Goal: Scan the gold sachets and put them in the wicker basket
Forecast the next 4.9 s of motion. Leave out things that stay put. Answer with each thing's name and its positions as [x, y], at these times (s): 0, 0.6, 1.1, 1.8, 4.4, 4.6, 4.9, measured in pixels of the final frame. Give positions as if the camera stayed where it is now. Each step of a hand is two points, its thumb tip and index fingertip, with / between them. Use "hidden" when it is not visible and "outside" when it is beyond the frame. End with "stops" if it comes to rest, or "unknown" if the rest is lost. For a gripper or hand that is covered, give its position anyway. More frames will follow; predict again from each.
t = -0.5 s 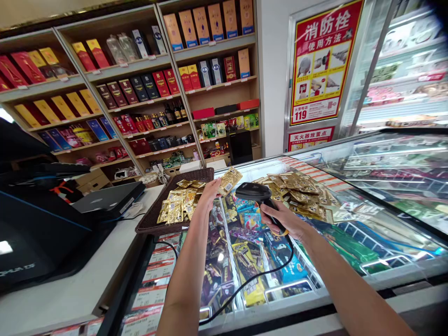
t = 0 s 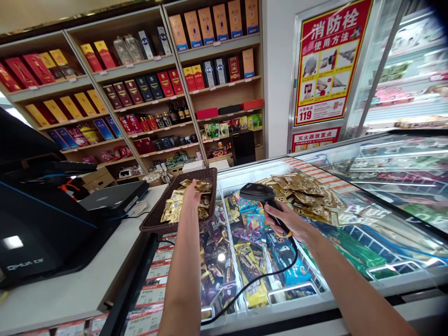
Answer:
black barcode scanner: [262, 197] [297, 182] [293, 185] [281, 238] [342, 269] [330, 265] [309, 257]
gold sachet: hidden hidden [266, 191] [243, 212] hidden hidden hidden
gold sachet: hidden hidden hidden hidden [273, 192] [270, 196] [256, 212]
left hand: [198, 179]/[198, 180] [261, 184]/[259, 185] [271, 201]/[265, 196] [248, 231]/[246, 218] [278, 190]/[275, 188] [267, 194]/[264, 191] [248, 222]/[247, 209]
right hand: [264, 208]/[265, 213] [294, 179]/[291, 188] [286, 184]/[288, 193] [277, 264]/[284, 262] [336, 287]/[327, 285] [327, 285]/[316, 281] [304, 277]/[301, 276]

